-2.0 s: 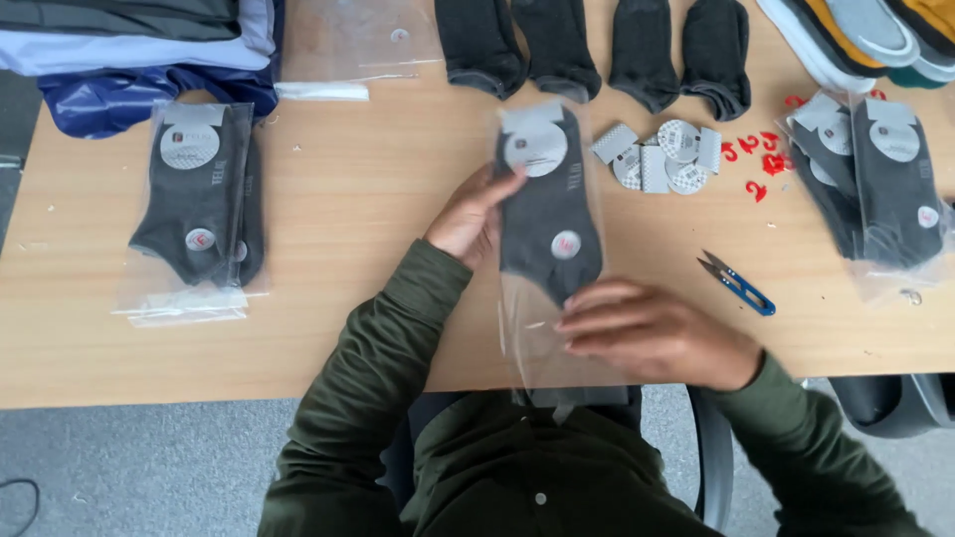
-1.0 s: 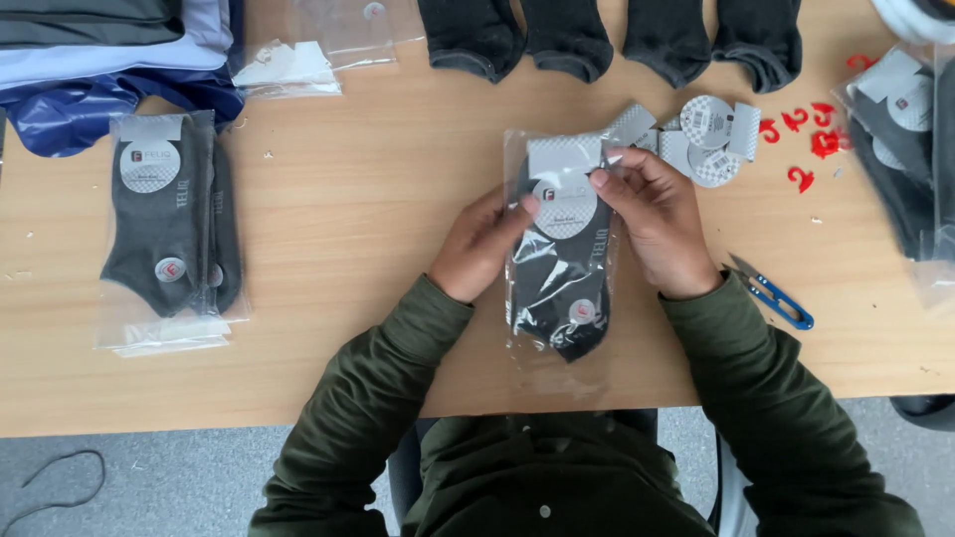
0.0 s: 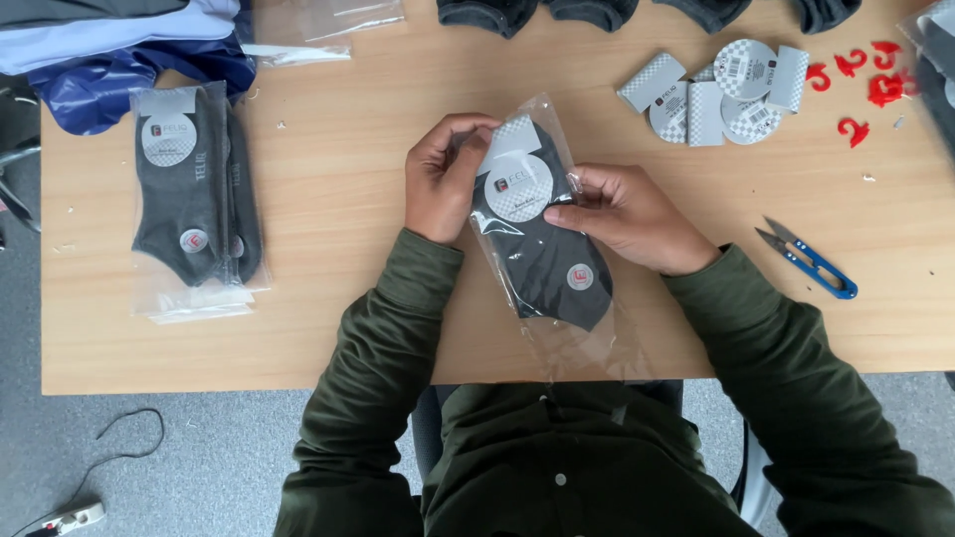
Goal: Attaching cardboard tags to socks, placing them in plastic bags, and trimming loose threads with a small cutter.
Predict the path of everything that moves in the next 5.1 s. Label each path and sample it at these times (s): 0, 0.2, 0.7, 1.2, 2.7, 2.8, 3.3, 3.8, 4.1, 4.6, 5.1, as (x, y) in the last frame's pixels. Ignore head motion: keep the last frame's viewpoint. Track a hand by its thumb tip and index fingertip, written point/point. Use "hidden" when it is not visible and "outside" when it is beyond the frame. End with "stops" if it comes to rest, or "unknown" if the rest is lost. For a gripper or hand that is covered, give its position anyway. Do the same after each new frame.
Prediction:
grey socks in clear plastic bag: (543, 231) (544, 227) (539, 201) (517, 147) (582, 218) (561, 255) (563, 277) (552, 280) stops
left hand: (486, 130)/(499, 119) (486, 125)/(498, 111) (498, 136)/(487, 100) (480, 133)/(460, 97) (426, 123)/(510, 124) (486, 152)/(517, 131) (508, 175)/(517, 160) (491, 176)/(514, 153) (521, 179)/(523, 172) (507, 209)/(507, 213) (513, 226)/(513, 225)
right hand: (530, 210)/(546, 215) (539, 206)/(538, 194) (560, 187)/(546, 175) (563, 226)/(578, 115) (609, 157)/(623, 141) (579, 189)/(580, 173) (594, 170)/(591, 154) (583, 163)/(578, 153) (567, 180)/(570, 159) (572, 199)/(568, 189) (569, 200)/(566, 194)

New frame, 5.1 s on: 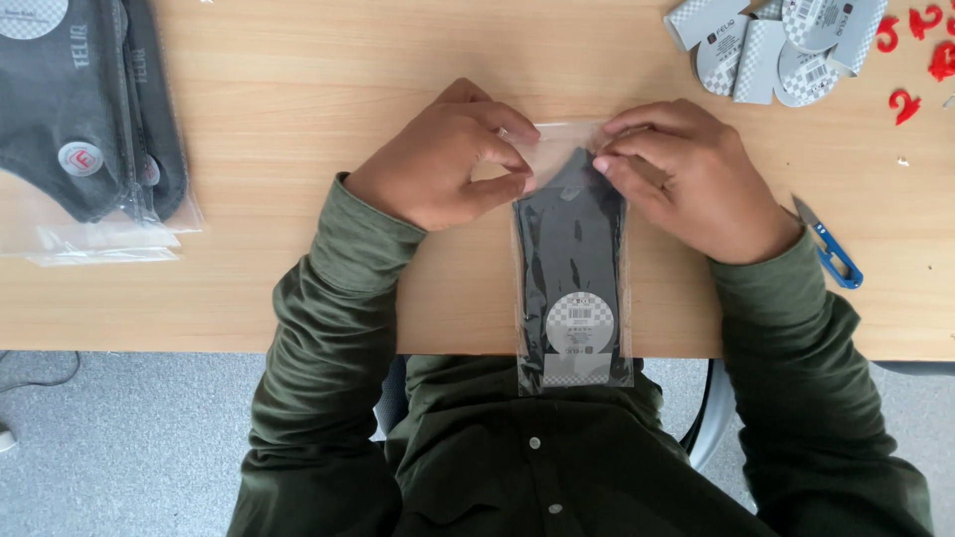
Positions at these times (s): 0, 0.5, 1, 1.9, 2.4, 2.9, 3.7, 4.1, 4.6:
grey socks in clear plastic bag: (573, 261) (571, 264) (573, 270) (628, 350) (564, 231) (547, 205) (542, 208) (539, 213) (545, 207)
red plastic hook: (904, 106) (904, 106) (904, 106) (904, 106) (904, 106) (904, 106) (899, 104) (882, 116) (884, 130)
left hand: (531, 185)/(529, 183) (529, 194)/(525, 185) (527, 197)/(527, 185) (589, 347)/(590, 333) (567, 119)/(560, 116) (538, 85)/(534, 74) (530, 91)/(526, 80) stops
right hand: (606, 162)/(601, 152) (614, 209)/(567, 186) (610, 242)/(561, 212) (690, 401)/(687, 282) (656, 287)/(670, 246) (896, 101)/(898, 86) (911, 119)/(914, 90) (901, 124)/(890, 104) (896, 142)/(887, 115)

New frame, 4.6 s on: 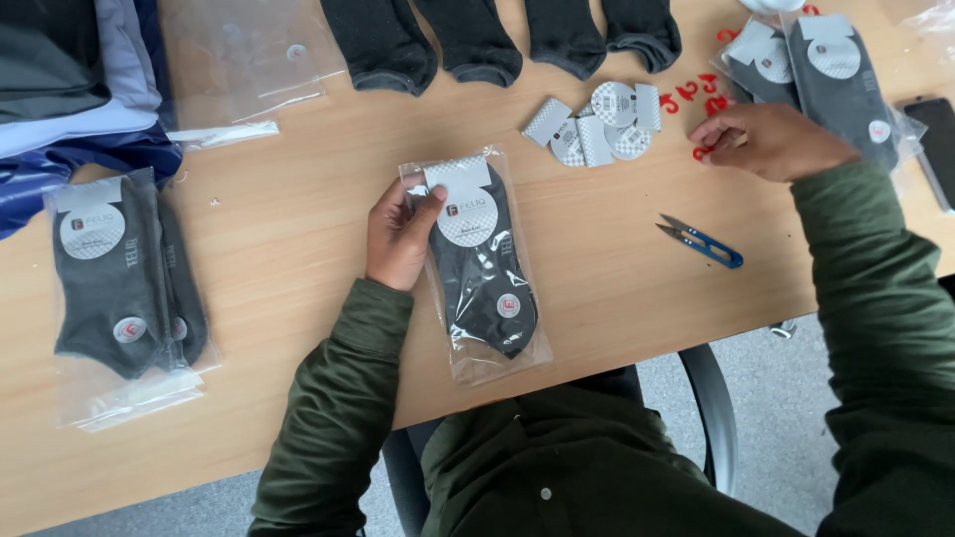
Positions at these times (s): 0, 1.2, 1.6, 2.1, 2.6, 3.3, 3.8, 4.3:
grey socks in clear plastic bag: (479, 265) (476, 262) (476, 261) (472, 259) (465, 251) (471, 259) (481, 266) (484, 261)
red plastic hook: (698, 154) (687, 172) (747, 233) (649, 292) (581, 371) (590, 209) (452, 148) (454, 176)
left hand: (441, 190)/(436, 189) (438, 189)/(438, 179) (440, 189)/(438, 184) (433, 187)/(433, 178) (425, 184)/(424, 178) (431, 191)/(424, 200) (446, 212)/(432, 233) (462, 227)/(451, 212)
right hand: (707, 158)/(696, 145) (696, 179)/(696, 175) (763, 258)/(752, 236) (662, 358)/(649, 306) (594, 376)/(593, 371) (602, 218)/(607, 191) (459, 143)/(434, 130) (462, 172)/(443, 171)

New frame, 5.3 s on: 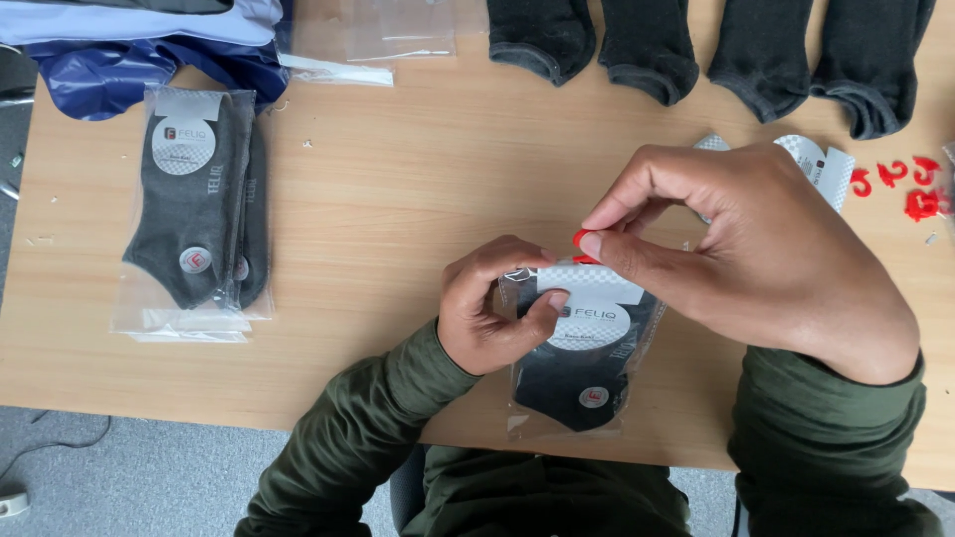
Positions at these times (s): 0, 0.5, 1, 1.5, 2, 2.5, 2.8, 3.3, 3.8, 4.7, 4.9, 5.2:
grey socks in clear plastic bag: (582, 346) (585, 341) (579, 337) (576, 334) (585, 348) (564, 278) (566, 170) (549, 135) (546, 140) (325, 192) (302, 198) (298, 198)
red plastic hook: (583, 246) (567, 247) (566, 241) (549, 236) (576, 247) (534, 158) (557, 16) outside (525, 4) (336, 93) (301, 91) (299, 88)
left hand: (559, 289)/(545, 260) (557, 287)/(536, 260) (547, 286)/(530, 258) (541, 280)/(522, 257) (562, 291)/(542, 260) (519, 223)/(501, 179) (537, 226)/(543, 174) (558, 235)/(544, 193) (519, 209)/(502, 162) (408, 267)/(385, 223) (421, 254)/(380, 220) (523, 224)/(499, 173)
right hand: (597, 245)/(595, 236) (584, 245)/(583, 239) (578, 243)/(577, 236) (544, 238)/(554, 230) (580, 247)/(566, 245) (599, 211)/(576, 121) (599, 124)/(610, 133) (587, 187)/(574, 172) (579, 183)/(558, 165) (546, 122)/(536, 144) (547, 143)/(539, 151) (548, 141)/(544, 127)

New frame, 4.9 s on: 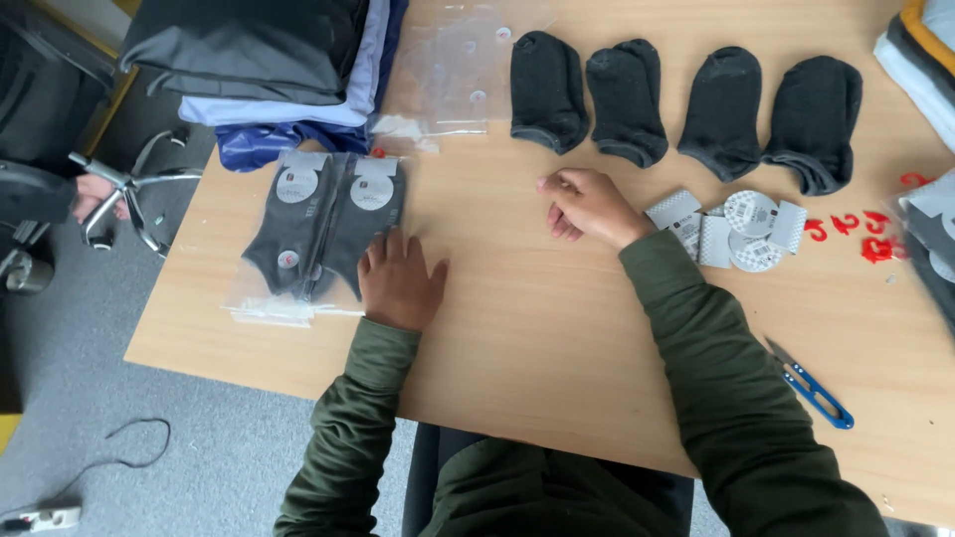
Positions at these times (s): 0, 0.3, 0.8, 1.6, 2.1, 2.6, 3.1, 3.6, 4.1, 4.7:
black ankle sock: (548, 91) (548, 91) (548, 91) (520, 175) (573, 209) (573, 225) (554, 212) (545, 209) (555, 201) (555, 208)
left hand: (448, 267)/(420, 240) (527, 246)/(512, 209) (525, 200)/(523, 170) (572, 239)/(564, 197) (528, 233)/(546, 227) (528, 238)/(530, 239) (552, 258)/(563, 236) (547, 261)/(555, 241) (531, 242)/(535, 214) (528, 239)/(540, 223)
right hand: (542, 181)/(540, 191) (546, 183)/(546, 176) (542, 144)/(549, 118) (561, 224)/(568, 226) (653, 225)/(607, 211) (652, 244)/(659, 237) (620, 274)/(611, 261) (596, 288)/(586, 267) (625, 270)/(622, 262) (618, 271)/(614, 266)

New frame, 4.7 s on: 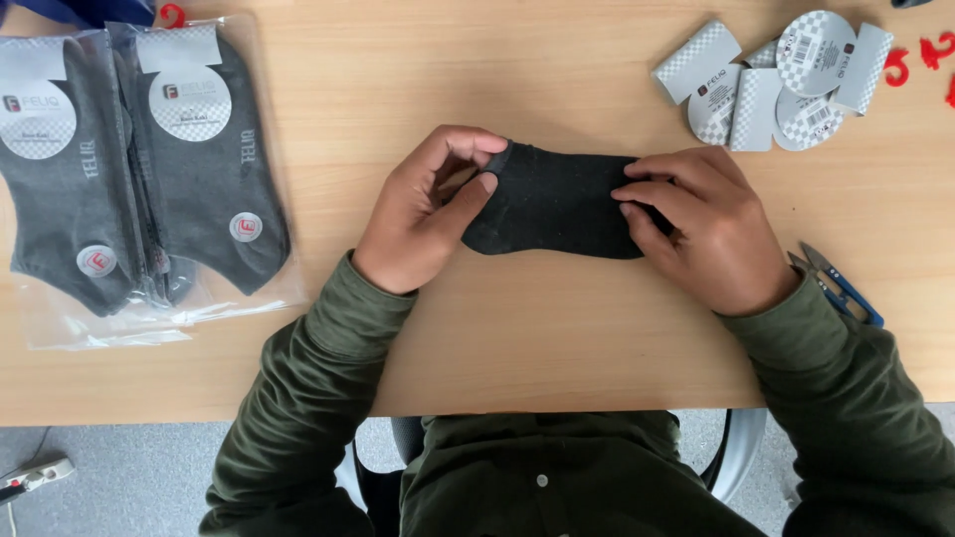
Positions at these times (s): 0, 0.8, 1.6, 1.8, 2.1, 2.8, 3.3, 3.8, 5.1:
black ankle sock: (560, 201) (545, 221) (559, 203) (573, 196) (574, 235) (540, 273) (546, 280) (564, 279) (563, 157)
blue thread snips: (839, 286) (827, 290) (675, 270) (628, 264) (640, 221) (605, 236) (608, 232) (600, 224) (670, 178)
left hand: (488, 179)/(504, 149) (487, 174)/(479, 183) (493, 196)/(539, 172) (533, 261)/(555, 184) (565, 260)/(571, 231) (540, 223)/(554, 210) (546, 229)/(559, 222) (552, 231)/(564, 226) (586, 339)/(605, 334)
right hand: (628, 202)/(622, 195) (820, 297)/(842, 284) (540, 293)/(542, 228) (571, 256)/(570, 232) (607, 230)/(597, 254) (581, 231)/(582, 189) (582, 224)/(583, 194) (587, 223)/(585, 198) (618, 184)/(659, 214)

